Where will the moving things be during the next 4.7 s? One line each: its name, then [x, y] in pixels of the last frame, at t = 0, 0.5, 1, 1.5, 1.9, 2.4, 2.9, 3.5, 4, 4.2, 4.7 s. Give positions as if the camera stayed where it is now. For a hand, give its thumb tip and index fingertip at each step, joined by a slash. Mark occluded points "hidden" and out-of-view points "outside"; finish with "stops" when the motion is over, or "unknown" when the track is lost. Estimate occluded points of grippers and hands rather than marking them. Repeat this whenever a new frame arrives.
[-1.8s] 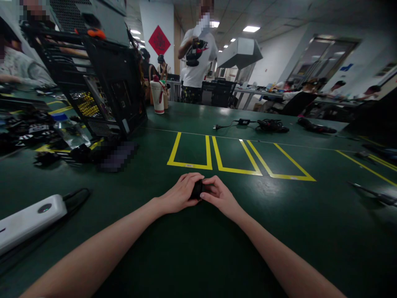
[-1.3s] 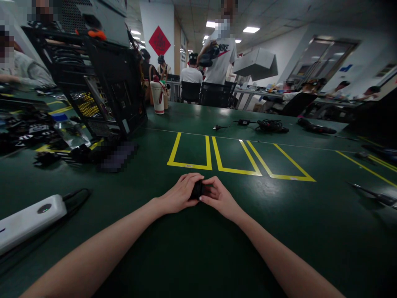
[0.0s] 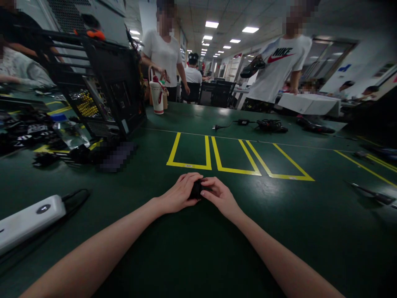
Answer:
right hand: [202, 195]/[203, 186] [202, 197]/[204, 185] [202, 197]/[203, 183] [202, 197]/[202, 182] [202, 195]/[203, 183] [203, 196]/[203, 186] [205, 199]/[202, 187] [205, 197]/[202, 184] [210, 192]/[208, 180] [205, 195]/[204, 177] [203, 196]/[203, 181]

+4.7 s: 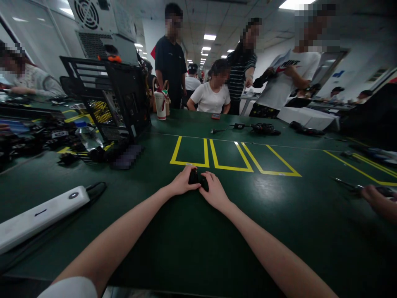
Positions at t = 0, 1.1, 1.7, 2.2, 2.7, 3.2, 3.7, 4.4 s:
small round black plastic part: [194, 177] outside [61, 237] [64, 232] [160, 198] [202, 174] stops
right hand: [201, 187]/[201, 175] outside/[143, 282] [271, 249]/[271, 236] [268, 251]/[267, 240] [217, 222]/[211, 215] [205, 172]/[203, 169] [206, 178]/[203, 170] [206, 180]/[204, 170]

